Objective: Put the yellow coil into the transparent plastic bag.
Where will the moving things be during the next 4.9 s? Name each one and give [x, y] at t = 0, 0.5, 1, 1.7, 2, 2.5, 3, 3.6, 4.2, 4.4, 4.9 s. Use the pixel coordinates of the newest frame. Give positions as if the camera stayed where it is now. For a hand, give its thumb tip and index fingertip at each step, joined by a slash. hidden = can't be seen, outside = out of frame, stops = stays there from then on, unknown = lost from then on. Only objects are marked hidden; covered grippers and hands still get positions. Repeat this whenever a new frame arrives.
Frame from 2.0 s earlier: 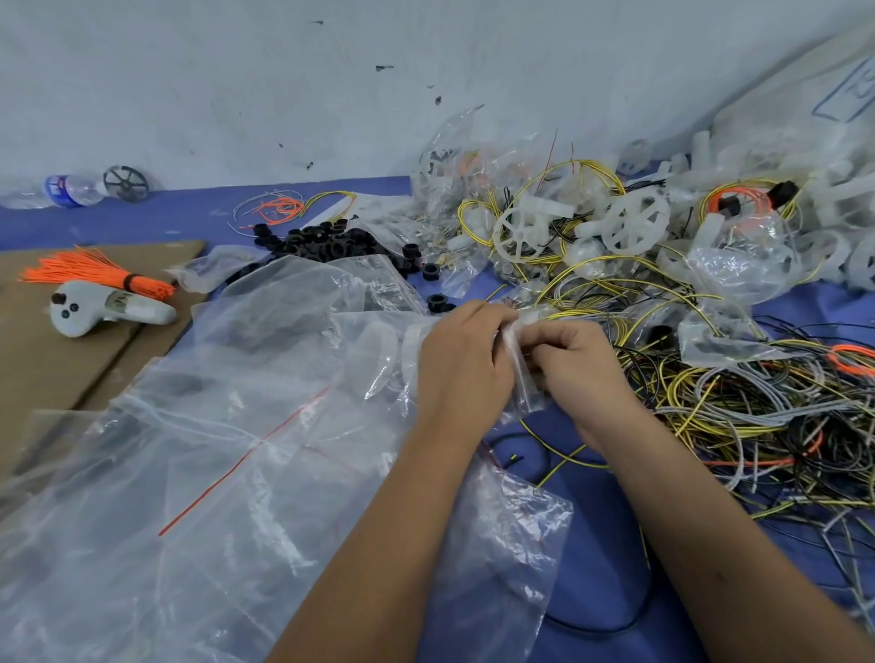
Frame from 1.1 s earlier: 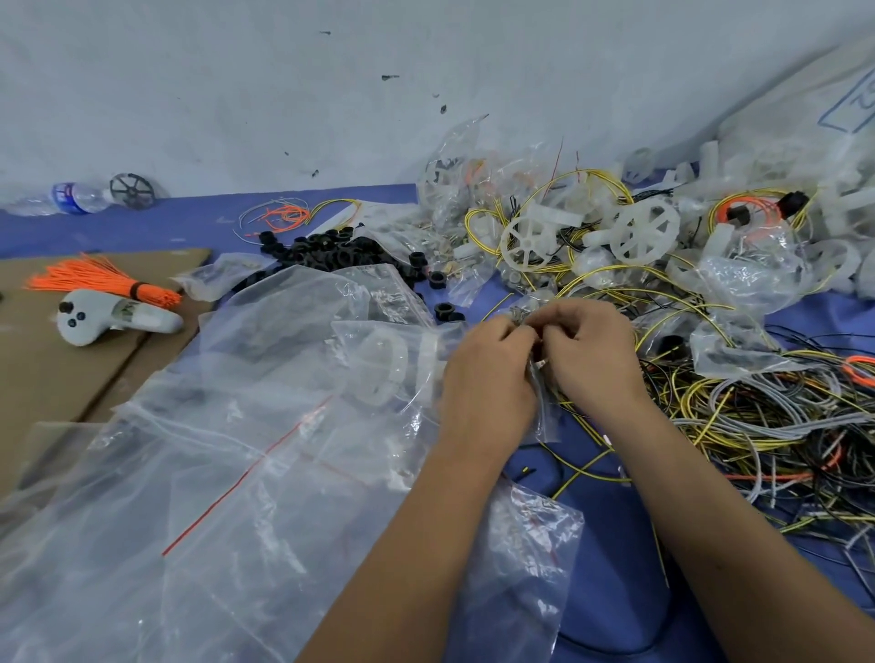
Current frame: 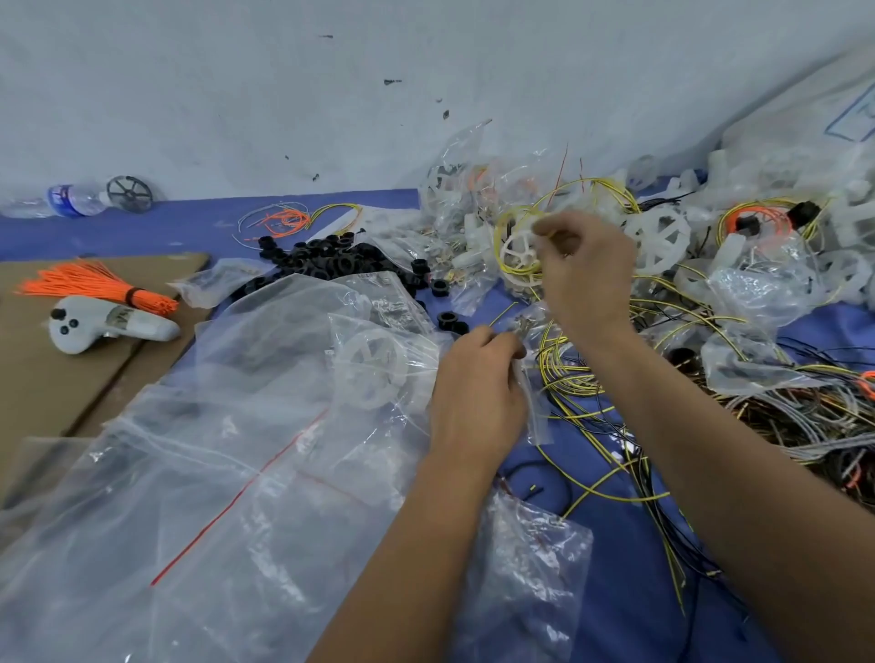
transparent plastic bag with white wheels: [429, 372] [434, 387] [419, 387] [435, 390] [447, 392] [425, 393] [426, 390] [417, 380] stops
yellow wire coil: [524, 246] [574, 322] [554, 357] [489, 394] [461, 410] [443, 412] [443, 416] [434, 421] stops
black wire coil: hidden hidden hidden hidden hidden hidden hidden hidden hidden [641, 447] [634, 318]
left hand: [503, 360]/[522, 347] [526, 369]/[545, 344] [482, 342]/[496, 317] [535, 339]/[543, 320] [552, 343]/[559, 324] [521, 340]/[532, 317] [524, 344]/[533, 329] [512, 350]/[521, 339] [514, 350]/[524, 344] [515, 351]/[526, 348] [514, 352]/[521, 363]
right hand: [541, 239]/[533, 231] [620, 326]/[626, 323] [594, 346]/[594, 342] [540, 357]/[534, 355] [530, 370]/[533, 396] [524, 394]/[517, 397] [515, 382]/[506, 392] [553, 355]/[549, 356] [617, 460]/[627, 436] [623, 445]/[639, 438] [666, 287]/[662, 290]

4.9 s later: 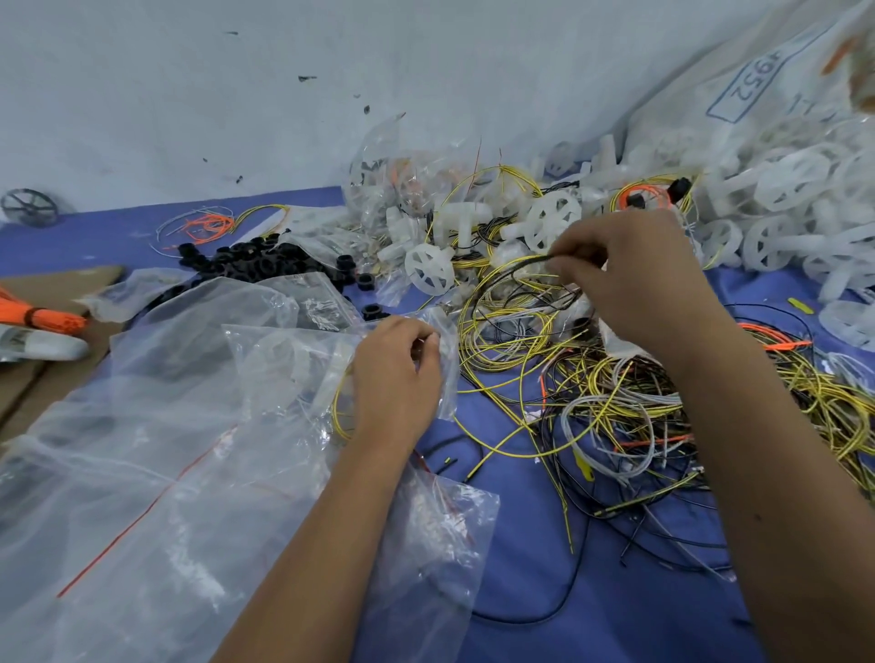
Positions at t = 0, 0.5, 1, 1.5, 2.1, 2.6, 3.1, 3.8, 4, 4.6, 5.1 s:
transparent plastic bag with white wheels: [338, 375] [338, 376] [331, 375] [332, 381] [337, 379] [335, 379] [335, 377] [335, 377] [336, 375] [344, 376] [381, 378]
yellow wire coil: [350, 406] [349, 405] [343, 399] [353, 394] [354, 389] [361, 392] [356, 394] [356, 394] [354, 400] [358, 400] [389, 402]
black wire coil: [526, 294] [558, 187] [467, 327] [474, 313] [459, 344] [484, 330] [492, 357] [473, 342] [484, 325] [476, 364] hidden
left hand: [429, 336]/[436, 346] [430, 322]/[438, 332] [440, 303]/[418, 262] [434, 299]/[446, 334] [430, 309]/[436, 335] [465, 323]/[468, 333] [471, 337]/[456, 362] [444, 318]/[453, 319] [451, 330]/[439, 336] [457, 341]/[456, 343] [492, 354]/[489, 355]
right hand: [550, 263]/[547, 266] [607, 170]/[597, 174] [496, 306]/[493, 304] [471, 261]/[466, 260] [476, 292]/[478, 299] [510, 284]/[507, 286] [492, 311]/[489, 312] [473, 322]/[464, 317] [489, 307]/[495, 308] [464, 351]/[461, 353] [475, 343]/[489, 350]

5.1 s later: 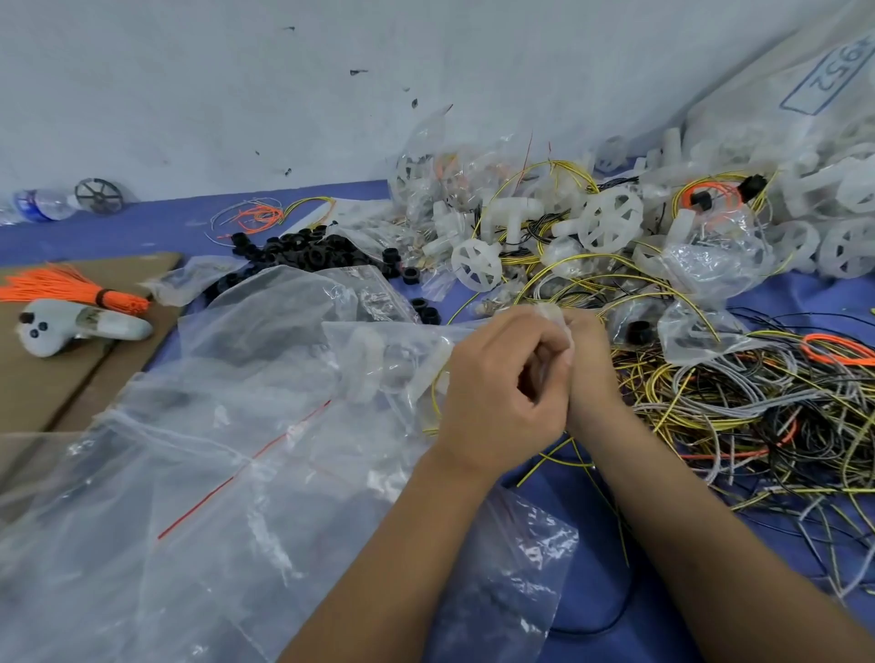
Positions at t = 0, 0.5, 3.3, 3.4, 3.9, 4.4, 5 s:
transparent plastic bag with white wheels: [437, 372] [413, 361] [454, 377] [454, 377] [463, 377] [431, 371] [406, 364]
yellow wire coil: [443, 396] hidden [486, 400] [486, 404] [465, 407] [442, 404] [414, 401]
black wire coil: hidden hidden [504, 362] [499, 365] [476, 377] hidden hidden
left hand: [548, 353]/[547, 355] [499, 334]/[495, 342] [394, 294]/[397, 316] [383, 289]/[389, 324] [373, 282]/[391, 335] [531, 310]/[506, 328] [498, 337]/[484, 347]
right hand: [528, 342]/[544, 349] [508, 367]/[501, 375] [495, 391]/[490, 360] unknown

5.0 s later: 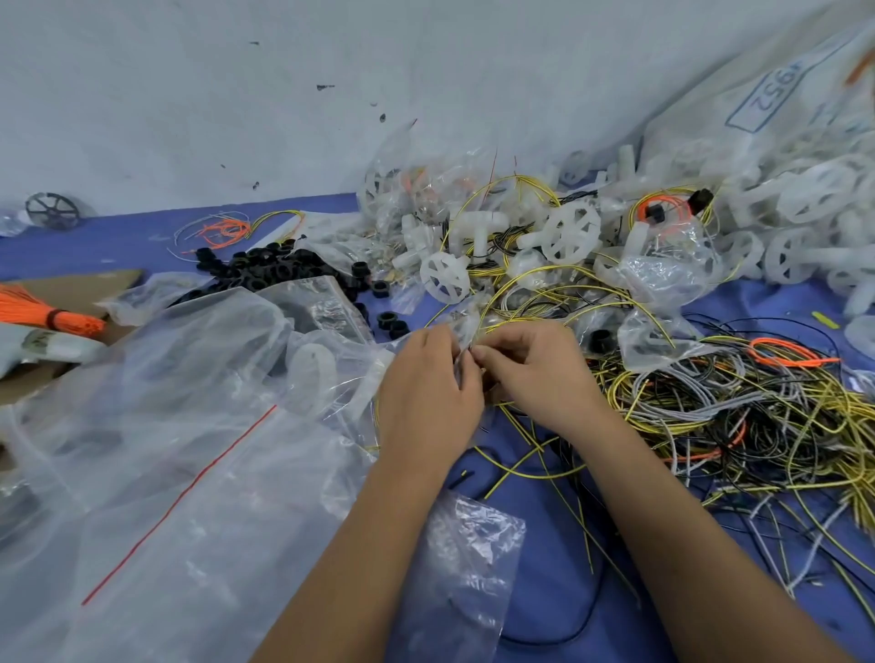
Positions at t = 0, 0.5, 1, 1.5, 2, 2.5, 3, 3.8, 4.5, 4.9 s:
transparent plastic bag with white wheels: [372, 380] [372, 380] [366, 378] [388, 376] [389, 375] [373, 374] stops
small clear parts packet: [655, 342] [655, 342] [655, 342] [654, 317] [605, 301] [505, 329] [515, 340] [502, 341] stops
black plastic cap: [600, 342] [578, 336] [559, 332] [519, 355] stops
left hand: [465, 350]/[451, 360] [453, 372]/[453, 364] [462, 349]/[443, 366] [483, 345]/[470, 376] [477, 342]/[467, 373] [443, 339]/[450, 360] [485, 332]/[482, 353] [493, 362]/[471, 366] [480, 355]/[471, 372] [466, 354]/[473, 367]
right hand: [481, 349]/[472, 360] [564, 347]/[590, 321] [529, 329]/[539, 280] [623, 347]/[660, 300] [613, 268]/[618, 251] [510, 308]/[525, 267] [536, 309]/[568, 292] [494, 355]/[527, 300] [483, 365]/[518, 299] [477, 356]/[515, 300]

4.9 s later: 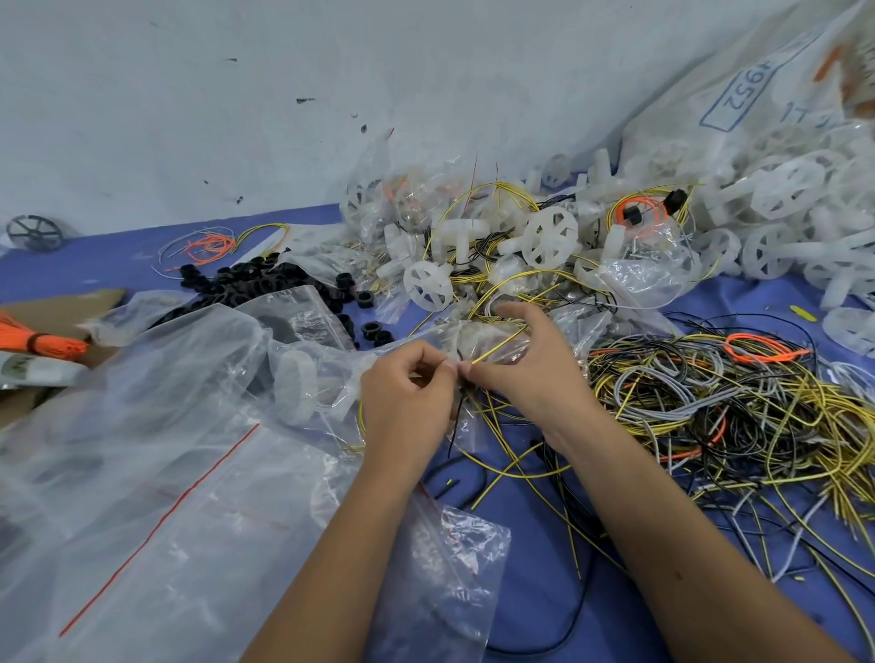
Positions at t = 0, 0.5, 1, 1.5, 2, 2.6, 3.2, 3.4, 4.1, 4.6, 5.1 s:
transparent plastic bag with white wheels: [360, 385] [349, 383] [347, 382] [333, 384] [334, 386] [348, 389] [346, 395] [350, 396] [339, 392] stops
yellow wire coil: [366, 420] [361, 420] [355, 419] [342, 429] [343, 426] [352, 419] [347, 426] [352, 426] [346, 424] stops
small clear parts packet: [484, 344] [476, 336] [451, 360] [439, 357] [443, 354] hidden hidden hidden hidden hidden hidden
black plastic cap: [503, 361] [503, 361] [503, 361] [503, 361] [503, 361] [503, 361] [503, 361] [502, 354] [502, 330] [477, 365] [453, 400]
left hand: [448, 363]/[454, 375] [431, 333]/[438, 348] [426, 329]/[434, 342] [401, 340]/[409, 351] [406, 337]/[415, 349] [441, 343]/[446, 352] [435, 339]/[440, 350] [440, 342]/[442, 354] [395, 331]/[406, 349] [410, 327]/[422, 345] [416, 328]/[425, 345]
right hand: [459, 364]/[495, 306] [446, 362]/[470, 309] [451, 334]/[436, 353] [611, 305]/[610, 257] [487, 308]/[482, 312] [434, 383]/[432, 394] [429, 395]/[416, 406] [451, 361]/[439, 374] [490, 336]/[492, 320] [446, 411]/[426, 407] [441, 419]/[433, 424]

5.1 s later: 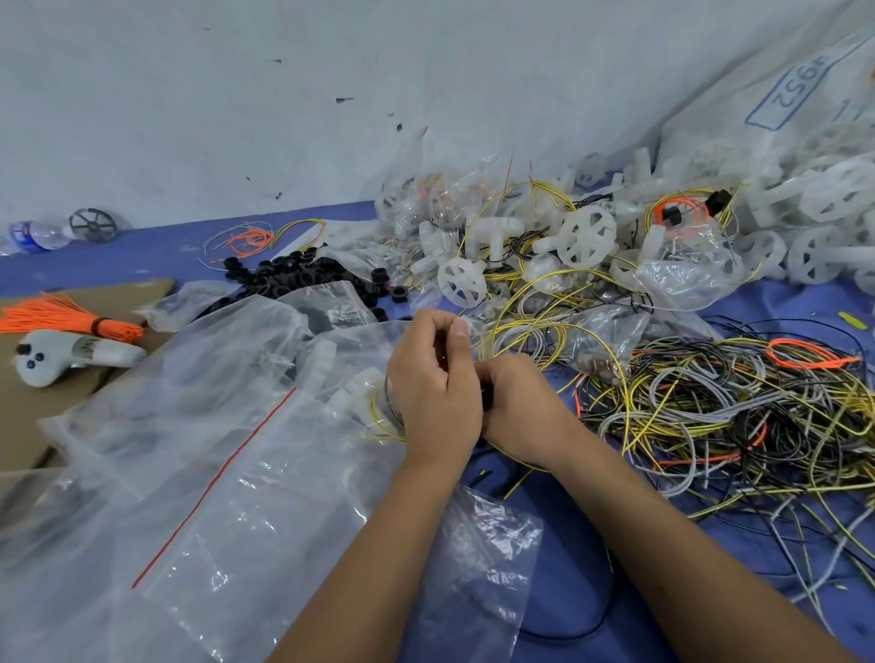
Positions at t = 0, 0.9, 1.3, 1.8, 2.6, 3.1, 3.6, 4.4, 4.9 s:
transparent plastic bag with white wheels: [383, 379] [496, 334] [487, 366] [503, 399] [503, 448] [505, 446] [509, 443] [507, 451] [504, 451]
yellow wire coil: [384, 411] [522, 323] [522, 324] [531, 366] [522, 390] [520, 385] [512, 379] [512, 393] [512, 394]
black wire coil: [391, 396] [493, 358] [491, 359] [500, 378] [475, 422] [484, 417] [484, 414] [477, 415] [477, 415]
small clear parts packet: hidden hidden [497, 366] [503, 389] [489, 415] [488, 413] [487, 419] [485, 425] [484, 428]
left hand: [455, 321]/[464, 338] [496, 212]/[509, 227] [413, 237]/[452, 281] [496, 353]/[486, 354] [440, 348]/[424, 346] [410, 341]/[420, 313] [504, 324]/[501, 327] [503, 330]/[500, 333] [500, 336]/[496, 338]
right hand: [474, 412]/[466, 416] [514, 296]/[512, 285] [527, 293]/[512, 300] [562, 279]/[541, 294] [533, 318]/[527, 342] [529, 327]/[530, 327] [526, 316]/[522, 324] [520, 319]/[516, 329] [520, 320]/[516, 331]

